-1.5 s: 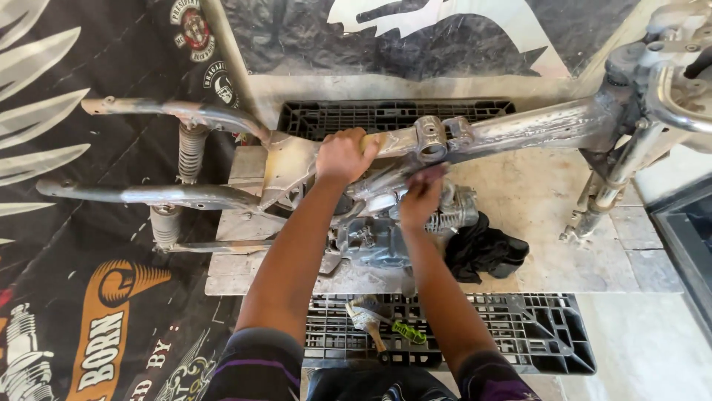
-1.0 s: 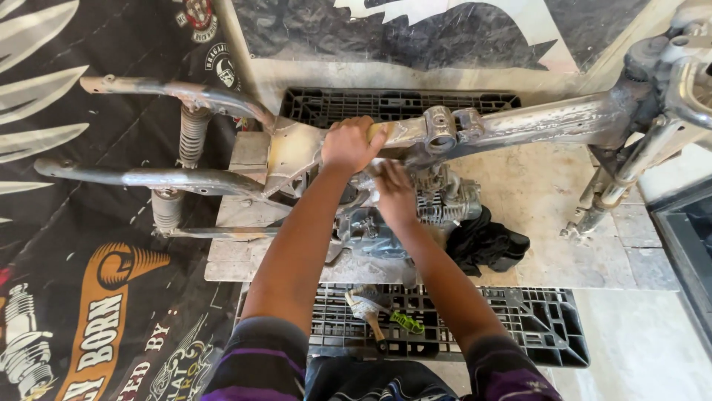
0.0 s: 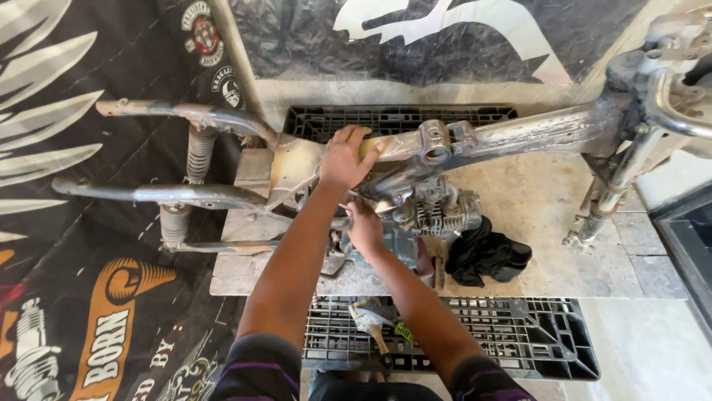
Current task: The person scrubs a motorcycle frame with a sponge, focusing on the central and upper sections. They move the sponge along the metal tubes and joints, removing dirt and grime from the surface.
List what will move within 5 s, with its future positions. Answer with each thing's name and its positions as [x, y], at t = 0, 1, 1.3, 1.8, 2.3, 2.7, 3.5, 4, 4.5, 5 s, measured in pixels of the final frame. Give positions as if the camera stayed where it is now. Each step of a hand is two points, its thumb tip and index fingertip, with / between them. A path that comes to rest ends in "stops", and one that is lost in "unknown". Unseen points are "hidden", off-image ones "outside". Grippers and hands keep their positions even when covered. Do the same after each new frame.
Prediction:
small white and maroon scrubbing sponge: [352, 203] [346, 207] [339, 196] [347, 184] [350, 177] [346, 199] [347, 193] [355, 212] [385, 193] [308, 153]
left hand: [378, 148]/[369, 132] [351, 229]/[350, 215] [343, 238]/[346, 218] [318, 202]/[302, 161] [322, 167]/[306, 148] [313, 163]/[304, 144] [321, 173]/[307, 147] [323, 172]/[308, 145] [328, 214]/[317, 165] [254, 199]/[240, 168]
right hand: [346, 211]/[348, 211] [353, 237]/[349, 215] [348, 224]/[343, 212] [330, 193]/[337, 183] [341, 191]/[340, 178] [346, 216]/[342, 203] [351, 211]/[348, 201] [362, 236]/[352, 223] [386, 219]/[379, 197] [321, 166]/[304, 157]

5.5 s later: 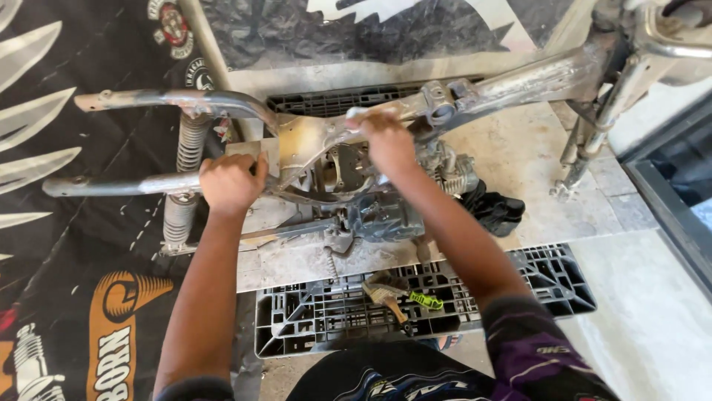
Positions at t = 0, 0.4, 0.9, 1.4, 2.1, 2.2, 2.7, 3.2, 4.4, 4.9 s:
small white and maroon scrubbing sponge: [358, 116] [416, 79] [422, 77] [431, 79] [463, 65] [482, 57] [563, 29] [551, 34] [559, 19] [541, 36]
left hand: [259, 158]/[251, 168] [253, 157]/[249, 171] [254, 154]/[245, 169] [262, 154]/[249, 168] [311, 155]/[288, 131] [324, 155]/[302, 119] [345, 140]/[316, 105] [349, 135]/[320, 100] [465, 96]/[455, 62] [464, 99]/[454, 63]
right hand: [365, 122]/[360, 120] [416, 96]/[413, 95] [437, 100]/[417, 74] [440, 93]/[434, 95] [480, 80]/[464, 65] [505, 80]/[476, 57] [576, 57]/[571, 28] [568, 65]/[551, 32] [564, 46]/[549, 23] [556, 65]/[537, 29]

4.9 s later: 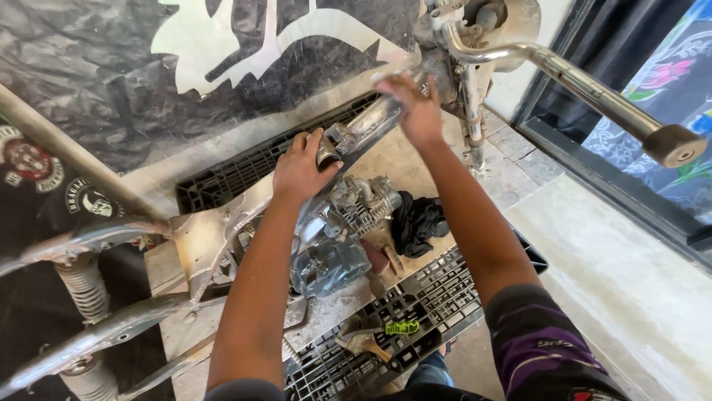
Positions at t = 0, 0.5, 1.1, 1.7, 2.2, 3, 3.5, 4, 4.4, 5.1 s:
small white and maroon scrubbing sponge: [386, 82] [402, 65] [386, 109] [406, 75] [392, 112] [338, 126] [344, 129] [354, 123] [369, 107] [355, 120]
left hand: [341, 162]/[319, 129] [340, 164]/[321, 129] [338, 164]/[319, 129] [340, 164]/[318, 132] [335, 165]/[316, 133] [334, 173]/[292, 145] [306, 193]/[283, 172] stops
right hand: [412, 102]/[378, 79] [422, 89]/[409, 68] [405, 125]/[390, 104] [438, 102]/[411, 73] [412, 114]/[402, 102] [351, 132]/[339, 133] [374, 143]/[346, 138] [384, 137]/[357, 135] [396, 126]/[366, 122] [371, 137]/[353, 136]

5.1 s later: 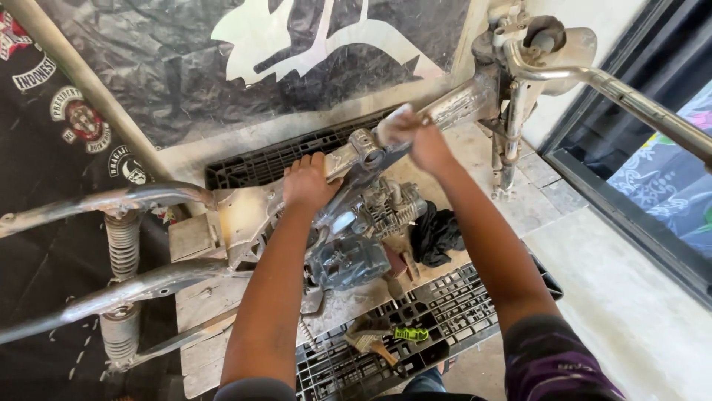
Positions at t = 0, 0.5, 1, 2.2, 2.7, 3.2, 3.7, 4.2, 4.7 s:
small white and maroon scrubbing sponge: [395, 124] [386, 128] [379, 128] [458, 74] [416, 121] [434, 121] [462, 105] [451, 107] [482, 94]
right hand: [408, 141]/[391, 138] [404, 157]/[392, 142] [398, 157]/[365, 131] [466, 90]/[450, 76] [432, 142]/[423, 116] [446, 136]/[437, 113] [471, 123]/[466, 101] [456, 135]/[453, 107] [466, 121]/[490, 84]

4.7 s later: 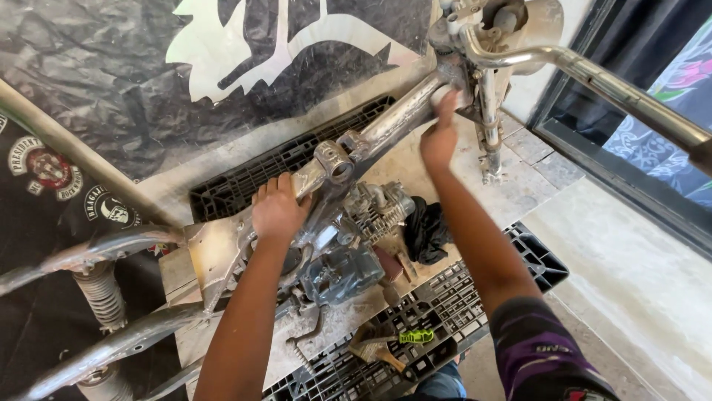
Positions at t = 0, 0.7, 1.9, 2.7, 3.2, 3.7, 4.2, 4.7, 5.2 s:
small white and maroon scrubbing sponge: [444, 97] [455, 91] [449, 91] [455, 86] [450, 97] [441, 85] [435, 78] [439, 92] [430, 102]
left hand: [310, 200]/[286, 179] [309, 201]/[287, 181] [362, 172]/[335, 133] [363, 156]/[347, 130] [356, 155]/[342, 128] [353, 154]/[339, 127] [353, 157]/[339, 129] stops
right hand: [432, 126]/[450, 87] [446, 113]/[453, 89] [447, 114]/[443, 89] [453, 116]/[454, 84] [444, 121]/[450, 97] [440, 108]/[444, 84] [437, 103]/[443, 71] [435, 113]/[435, 90] [427, 132]/[434, 102]

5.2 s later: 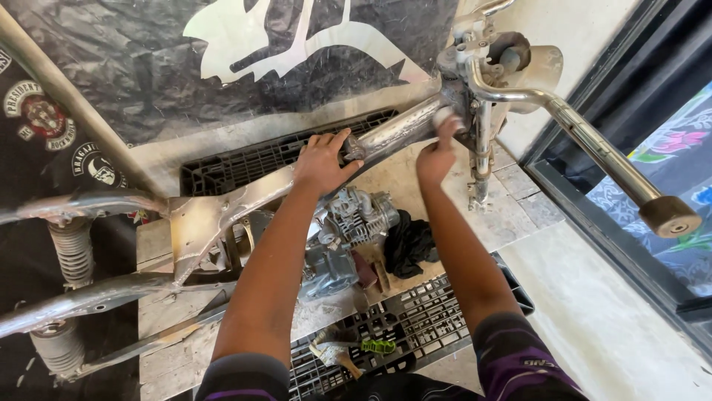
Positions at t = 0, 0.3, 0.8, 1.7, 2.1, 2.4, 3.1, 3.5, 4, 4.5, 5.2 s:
small white and maroon scrubbing sponge: [444, 118] [418, 135] [415, 134] [423, 134] [432, 126] [445, 122] [430, 127] [459, 119] [452, 117] [465, 111] [387, 143]
right hand: [436, 146]/[448, 119] [416, 160]/[423, 132] [415, 159]/[420, 130] [418, 156]/[429, 127] [420, 150]/[434, 121] [435, 144]/[451, 116] [419, 150]/[437, 122] [452, 130]/[466, 110] [445, 137]/[459, 111] [449, 130]/[460, 111] [393, 162]/[391, 138]

